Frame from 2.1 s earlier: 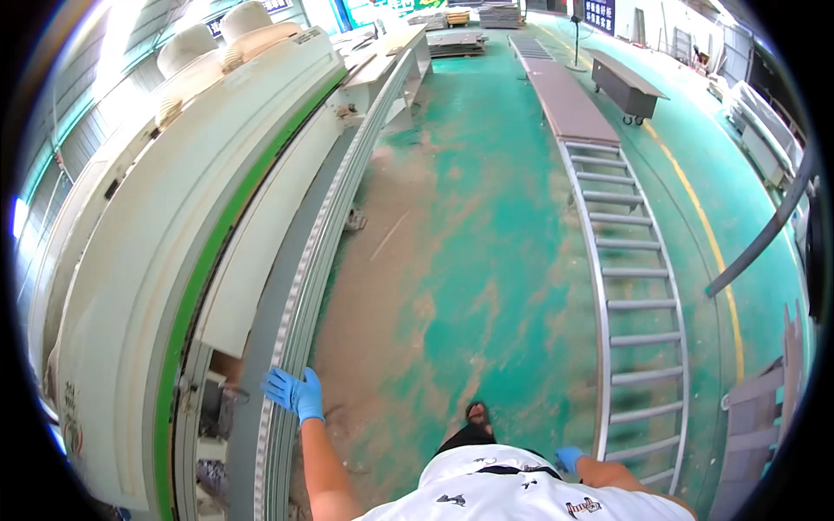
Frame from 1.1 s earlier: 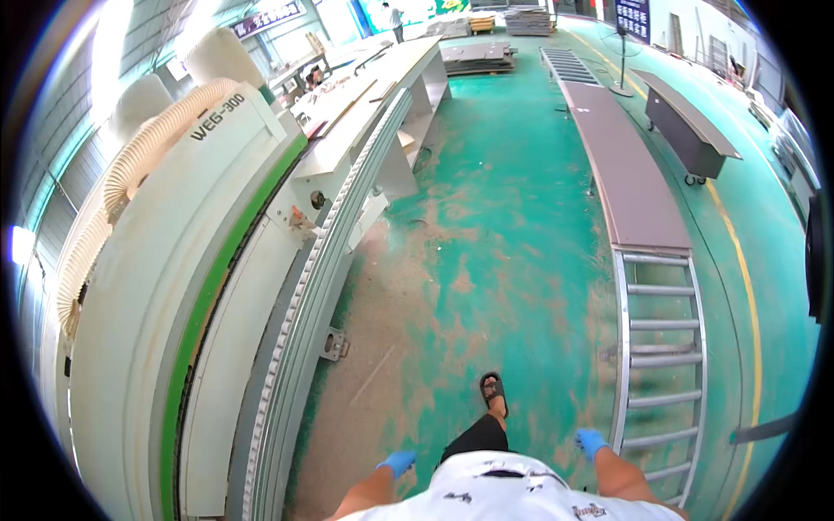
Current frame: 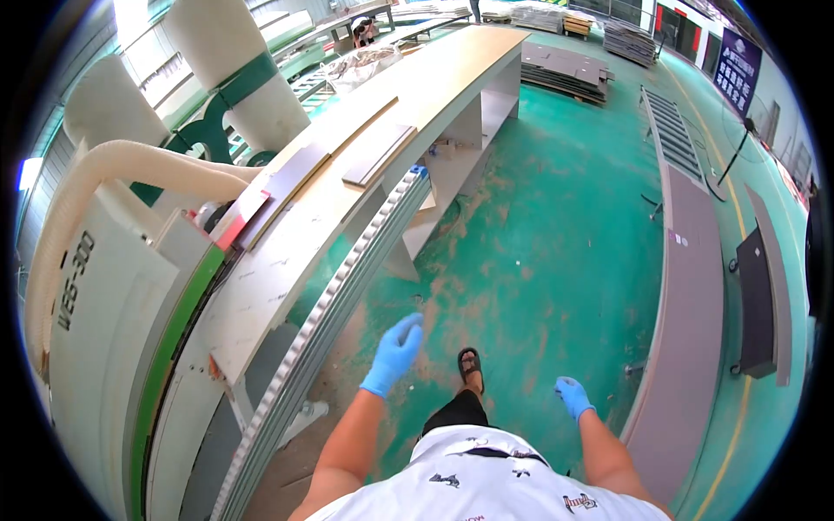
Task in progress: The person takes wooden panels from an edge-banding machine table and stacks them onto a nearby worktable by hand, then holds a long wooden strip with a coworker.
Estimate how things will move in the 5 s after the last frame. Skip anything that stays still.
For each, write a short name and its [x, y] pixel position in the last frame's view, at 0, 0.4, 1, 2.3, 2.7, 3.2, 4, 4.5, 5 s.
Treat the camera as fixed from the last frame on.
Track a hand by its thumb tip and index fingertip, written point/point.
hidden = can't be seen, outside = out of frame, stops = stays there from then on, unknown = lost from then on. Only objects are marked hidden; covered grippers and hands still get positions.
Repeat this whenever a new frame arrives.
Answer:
long wide mauve panel: [354, 128] [354, 128] [354, 128] [458, 85] [480, 75] [476, 71] [418, 108] stops
long wide mauve panel: [280, 189] [280, 189] [282, 179] [380, 94] [389, 88] [401, 96] [373, 107] stops
narrow mauve strip: hidden hidden hidden [328, 76] [328, 76] [328, 76] [304, 109] [311, 104] [310, 120]
left hand: [418, 332]/[417, 320] [409, 160]/[388, 154] [335, 150]/[314, 151] [435, 79]/[416, 74] [442, 75]/[427, 70] [376, 98]/[358, 100] [317, 138]/[297, 142] [345, 127]/[324, 129] [359, 117]/[345, 125]
right hand: [557, 383]/[555, 382] [585, 264]/[584, 269] [421, 100]/[415, 95] [480, 62]/[484, 58] [507, 58]/[511, 66] [517, 58]/[515, 59] [447, 62]/[445, 68] [412, 60]/[407, 59] [349, 131]/[320, 127]

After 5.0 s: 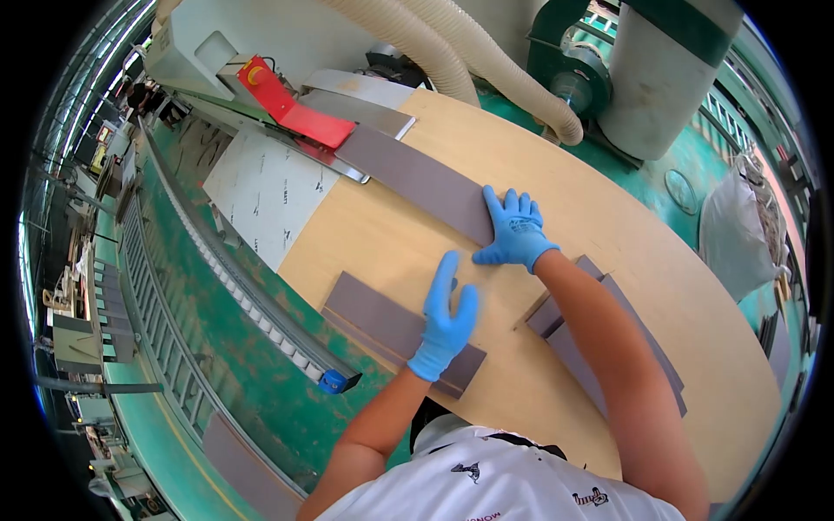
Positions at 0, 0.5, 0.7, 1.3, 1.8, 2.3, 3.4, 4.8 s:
small grooved mauve panel with label: [397, 332] [397, 332] [397, 332] [453, 350] [462, 367] [501, 389] [623, 378] [625, 386]
narrow mauve strip: [417, 181] [615, 262] [731, 362] [697, 462] stops
long medium-width mauve panel: hidden hidden hidden hidden [408, 160] [408, 160] [396, 160] [472, 325]
left hand: [468, 289]/[451, 258] [497, 274]/[488, 247] [403, 271]/[375, 249] [427, 300]/[399, 277] [433, 312]/[411, 289] [442, 318]/[422, 299] [466, 220]/[439, 187] [460, 401]/[454, 366]
right hand: [484, 255]/[494, 188] [648, 373]/[690, 313] [692, 445]/[728, 427] [648, 490]/[666, 500] [566, 449]/[577, 419] [567, 430]/[595, 394] [676, 411]/[689, 393] [471, 392]/[504, 341]

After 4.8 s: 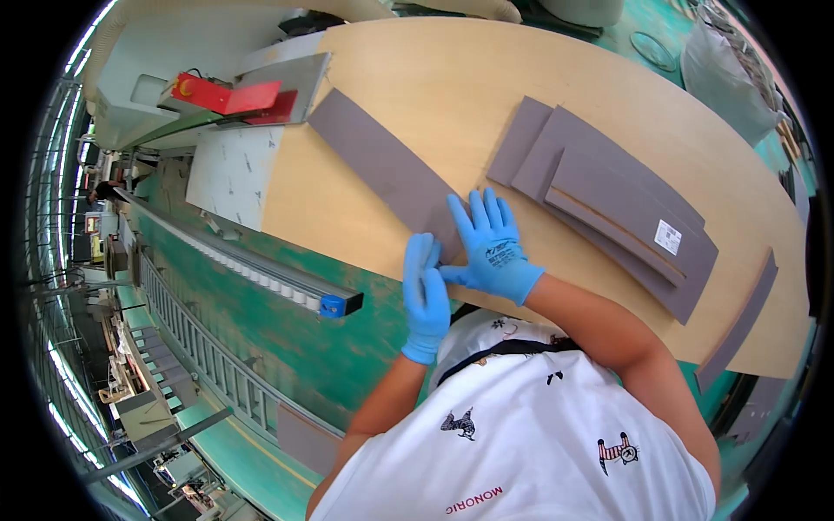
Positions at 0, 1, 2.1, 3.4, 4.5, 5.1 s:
long wide mauve panel: [573, 141] [573, 141] [573, 141] [590, 144] [445, 325] [357, 373]
long wide mauve panel: [519, 141] [519, 141] [519, 141] [509, 145] [406, 292] [396, 352]
long medium-width mauve panel: [388, 173] [412, 187] [669, 232] [647, 235] [525, 420] [388, 501]
left hand: [432, 272]/[417, 240] [420, 212]/[427, 194] [460, 131]/[463, 118] [561, 346]/[559, 352] [523, 382]/[511, 354] [407, 453]/[403, 425]
right hand: [451, 266]/[458, 197] [489, 309]/[482, 233] [725, 317]/[719, 294] [646, 215]/[646, 168] [553, 363]/[557, 309] [421, 458]/[372, 433]

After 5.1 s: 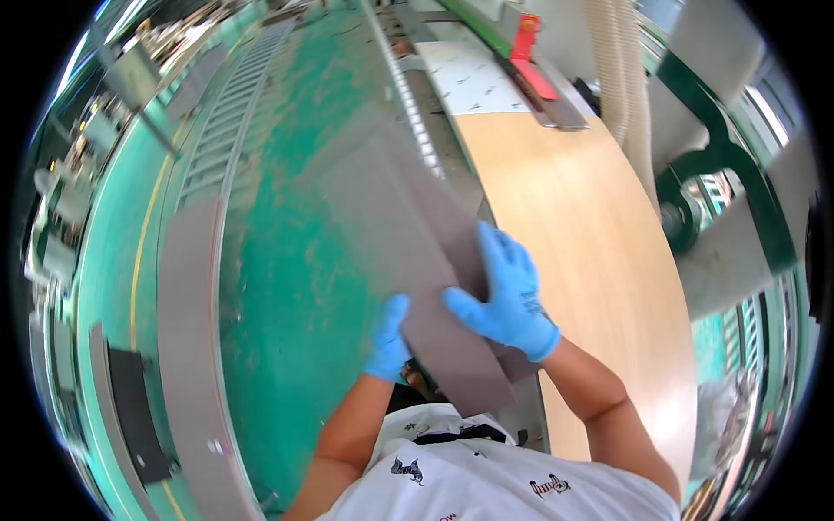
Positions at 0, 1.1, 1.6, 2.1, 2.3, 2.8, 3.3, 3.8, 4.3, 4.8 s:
long wide mauve panel: [437, 221] [341, 210] [311, 246] hidden hidden hidden hidden hidden hidden hidden
long wide mauve panel: [469, 247] [407, 256] [383, 270] [223, 315] [196, 344] [188, 366] [203, 382] [196, 393] hidden hidden
long medium-width mauve panel: [410, 280] [324, 236] [292, 271] [255, 400] [227, 396] [209, 394] [220, 408] [211, 419] [202, 409] hidden
small grooved mauve panel with label: [558, 107] [554, 112] [426, 170] [172, 353] [163, 376] [176, 385] [193, 397] [185, 402] [189, 400] hidden
left hand: [401, 297]/[420, 281] [295, 222]/[305, 211] [267, 272]/[284, 259] [186, 370]/[191, 354] [170, 395]/[174, 383] [175, 399]/[182, 395] [191, 409]/[198, 405] [184, 416]/[190, 415] [224, 444]/[230, 442] [258, 369]/[265, 372]
right hand: [457, 295]/[492, 227] [561, 152]/[579, 132] [455, 257]/[475, 200] [213, 386]/[192, 344] [180, 362]/[165, 330] [184, 368]/[194, 365] [197, 384]/[205, 377] [187, 394]/[196, 385] [229, 371]/[245, 362] [324, 210]/[338, 189]

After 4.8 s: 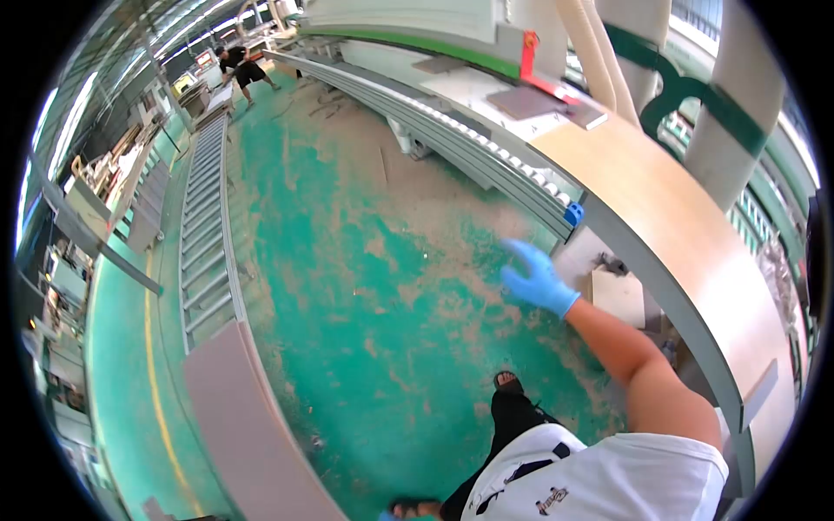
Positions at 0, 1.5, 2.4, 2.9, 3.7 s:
short wide grooved mauve panel: [525, 103] [572, 97] [613, 150] [575, 173] [600, 149]
short wide grooved mauve panel: [440, 64] [440, 64] [529, 100] [588, 122] [610, 123]
left hand: [418, 488]/[423, 486] [550, 170]/[548, 178] [599, 175]/[590, 185] [551, 176]/[536, 182] [581, 167]/[569, 181]
right hand: [505, 276]/[504, 248] [561, 125]/[562, 111] [540, 112]/[535, 100] [607, 126]/[596, 132] [629, 148]/[630, 142]

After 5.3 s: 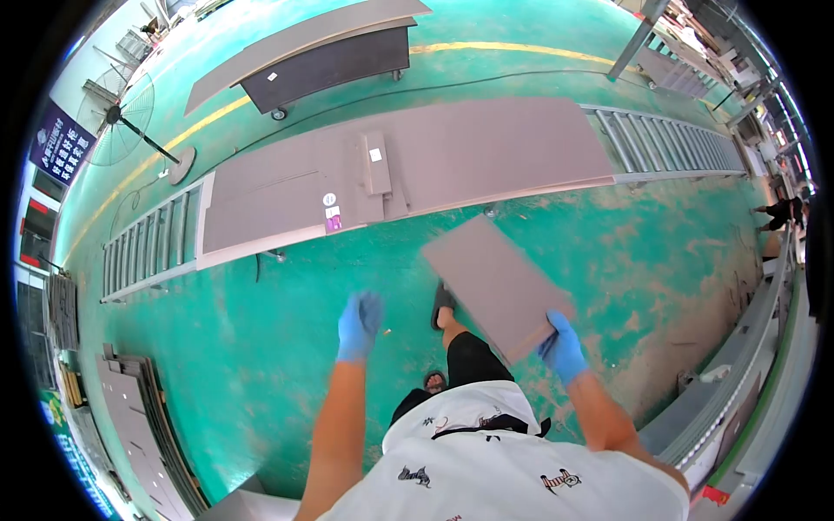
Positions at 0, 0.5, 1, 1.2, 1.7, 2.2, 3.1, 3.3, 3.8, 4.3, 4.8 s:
short wide grooved mauve panel: [498, 287] [434, 173] [417, 161] stops
large mauve panel with label and holes: hidden hidden hidden hidden [703, 471] [690, 506] outside outside [696, 492] [639, 275] [581, 164]
left hand: [355, 296]/[369, 294] [355, 367]/[361, 375] [360, 311]/[363, 322] [365, 298]/[365, 307] [469, 293]/[465, 298] [570, 353]/[558, 352] [649, 507]/[662, 490] [660, 517]/[657, 510] [718, 427]/[709, 427] [574, 243]/[569, 254] [517, 172]/[514, 188]
right hand: [551, 312]/[540, 307] [454, 182]/[453, 187] [445, 222]/[444, 222] [494, 294]/[495, 295] [564, 393]/[556, 399] [675, 494]/[681, 497] outside outside outside [687, 325]/[679, 326] [620, 172]/[620, 179]

